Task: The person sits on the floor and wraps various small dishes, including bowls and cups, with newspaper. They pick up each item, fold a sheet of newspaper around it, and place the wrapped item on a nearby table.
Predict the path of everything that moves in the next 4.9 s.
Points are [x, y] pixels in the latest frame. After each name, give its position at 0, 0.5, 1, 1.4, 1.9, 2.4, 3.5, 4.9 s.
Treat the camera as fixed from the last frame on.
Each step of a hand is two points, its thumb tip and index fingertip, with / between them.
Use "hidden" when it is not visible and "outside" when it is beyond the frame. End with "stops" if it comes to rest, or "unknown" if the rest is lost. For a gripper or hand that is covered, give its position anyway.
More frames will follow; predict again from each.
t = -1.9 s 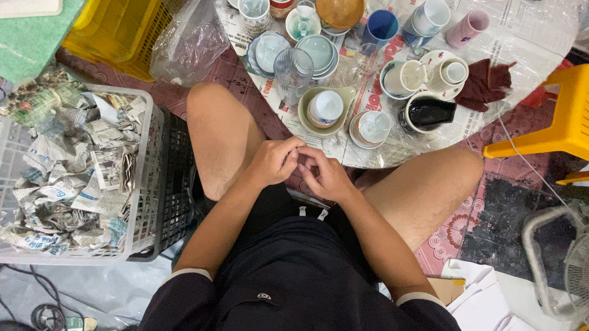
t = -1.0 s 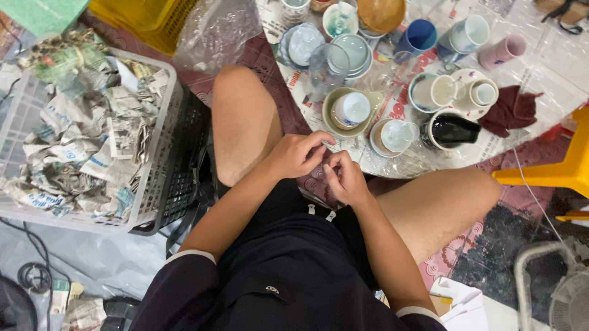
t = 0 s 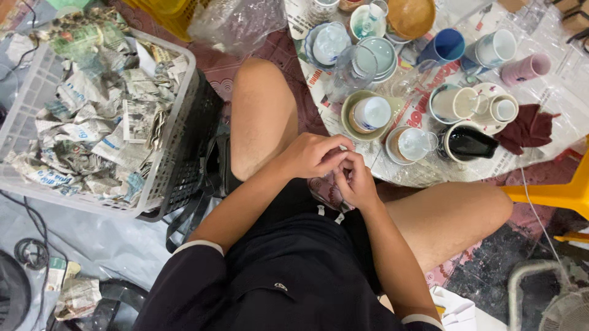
Saigon newspaper sheet: [143, 122] [143, 122] [143, 122] [144, 147] [228, 149] [332, 193] [254, 229] [258, 228]
dark smartphone: hidden hidden [188, 234] [188, 234] [188, 234] hidden [237, 216] hidden
left hand: [346, 154]/[350, 146] [235, 130]/[236, 119] [143, 144]/[104, 126] [127, 146]/[119, 141] [187, 147]/[189, 140] [298, 164]/[324, 158] [246, 223]/[231, 207] [247, 209]/[223, 210]
right hand: [335, 167]/[342, 155] [250, 274]/[224, 247] [223, 240]/[209, 230] [227, 223]/[216, 227] [256, 197]/[258, 165] [350, 188]/[355, 182] [241, 209]/[239, 201] [248, 206]/[247, 199]

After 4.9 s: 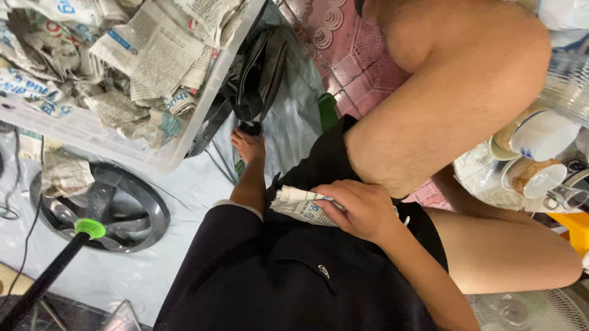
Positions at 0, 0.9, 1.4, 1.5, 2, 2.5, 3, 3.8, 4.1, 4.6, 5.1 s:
Saigon newspaper sheet: [304, 206] [383, 196] [500, 267] [496, 263] [479, 195] [472, 206] [536, 213] [461, 224] [440, 209] [421, 202] [428, 195]
left hand: [263, 133]/[233, 125] [302, 141]/[299, 131] [510, 252]/[522, 240] [506, 253]/[513, 243] [480, 169]/[490, 160] [475, 162]/[474, 157] [440, 224]/[429, 220] [444, 190]/[441, 178] [390, 108]/[384, 103] [387, 143]/[368, 123] [432, 215]/[487, 182]
right hand: [317, 204]/[318, 194] [418, 190]/[420, 178] [499, 260]/[549, 255] [475, 266]/[522, 246] [495, 217]/[483, 198] [498, 220]/[492, 198] [541, 228]/[537, 218] [514, 257]/[512, 252] [548, 243]/[542, 237] [522, 219]/[517, 214] [467, 208]/[499, 193]

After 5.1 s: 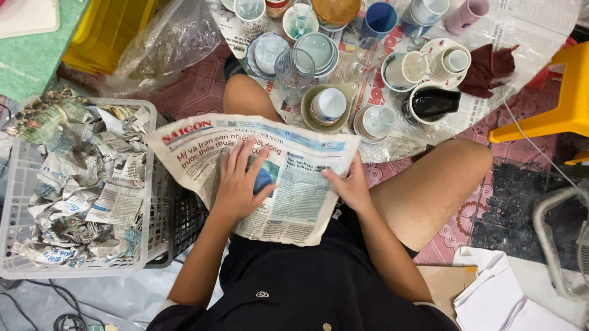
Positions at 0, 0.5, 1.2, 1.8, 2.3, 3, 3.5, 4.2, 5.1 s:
Saigon newspaper sheet: [262, 177] [255, 176] [206, 144] [192, 103] [195, 102] [205, 117] [201, 118] [200, 101] [196, 113]
left hand: [276, 186]/[267, 147] [268, 159]/[249, 126] [267, 128]/[247, 88] [243, 98]/[230, 69] [242, 92]/[226, 66] [244, 93]/[228, 68] [241, 93]/[227, 68] [243, 88]/[230, 66] [238, 93]/[225, 73]
right hand: [327, 170]/[339, 147] [333, 170]/[344, 143] outside outside outside outside outside outside outside

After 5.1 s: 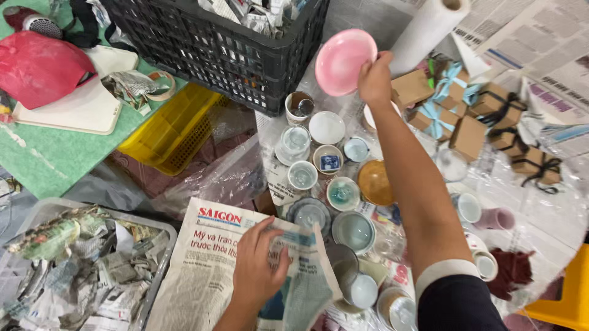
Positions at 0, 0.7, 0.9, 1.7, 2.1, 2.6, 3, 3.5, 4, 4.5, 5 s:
Saigon newspaper sheet: [239, 268] [226, 322] [219, 309] [266, 293] outside outside outside outside outside outside outside
pink plate: [346, 63] outside outside outside outside outside outside outside hidden hidden hidden
left hand: [285, 251]/[278, 232] outside outside [197, 295]/[193, 275] outside outside outside outside outside/[295, 291] outside outside/[289, 327]
right hand: [368, 60]/[378, 55] [353, 287]/[345, 270] [323, 328]/[316, 311] [304, 318]/[300, 303] [305, 315]/[297, 302] [304, 323]/[304, 295] [373, 328]/[394, 304] outside outside outside outside

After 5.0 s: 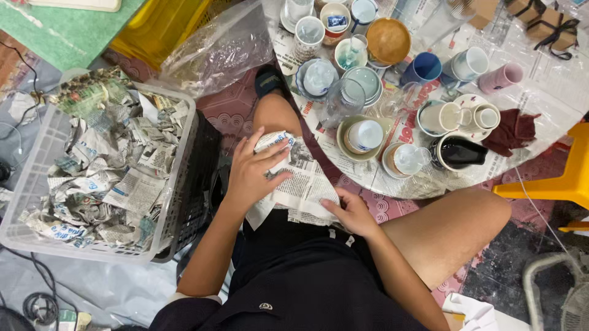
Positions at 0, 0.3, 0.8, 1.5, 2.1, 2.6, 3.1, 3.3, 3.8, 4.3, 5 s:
Saigon newspaper sheet: [290, 182] [286, 177] [285, 166] [271, 170] [270, 168] [278, 165] [275, 171] [277, 168] [271, 166] [276, 167] [279, 162]
left hand: [291, 175]/[288, 152] [291, 176]/[288, 153] [275, 176]/[284, 153] [249, 201]/[249, 198] [280, 193]/[265, 190] [276, 203]/[276, 187] [232, 193]/[235, 188] [246, 204]/[249, 199] [257, 203]/[262, 201] [266, 222]/[273, 182] [267, 185]/[270, 159]
right hand: [322, 202]/[317, 194] [305, 195]/[304, 192] [280, 225]/[276, 184] [282, 206]/[275, 170] [279, 211]/[274, 190] [288, 206]/[277, 182] [292, 198]/[279, 188] [295, 198]/[282, 188] [291, 200]/[280, 190] [294, 201]/[275, 191] [283, 188]/[271, 169]

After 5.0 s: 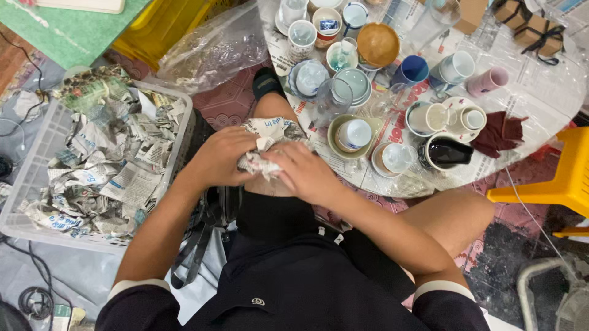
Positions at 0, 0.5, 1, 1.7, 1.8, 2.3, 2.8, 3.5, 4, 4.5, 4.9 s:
Saigon newspaper sheet: [270, 147] [259, 116] outside outside outside outside outside outside outside outside hidden
left hand: [258, 172]/[261, 146] [253, 120]/[256, 107] outside [304, 47]/[304, 13] [298, 38]/[292, 8] [305, 38]/[299, 0] [307, 33]/outside [248, 122]/[227, 77] [214, 199]/[188, 173] [204, 204]/[190, 177] [146, 181]/[133, 175]
right hand: [273, 175]/[263, 155] [262, 127]/[269, 99] outside outside outside outside outside [248, 69]/[242, 25] [195, 198]/[183, 167] [178, 236]/[168, 209] [176, 230]/[164, 205]

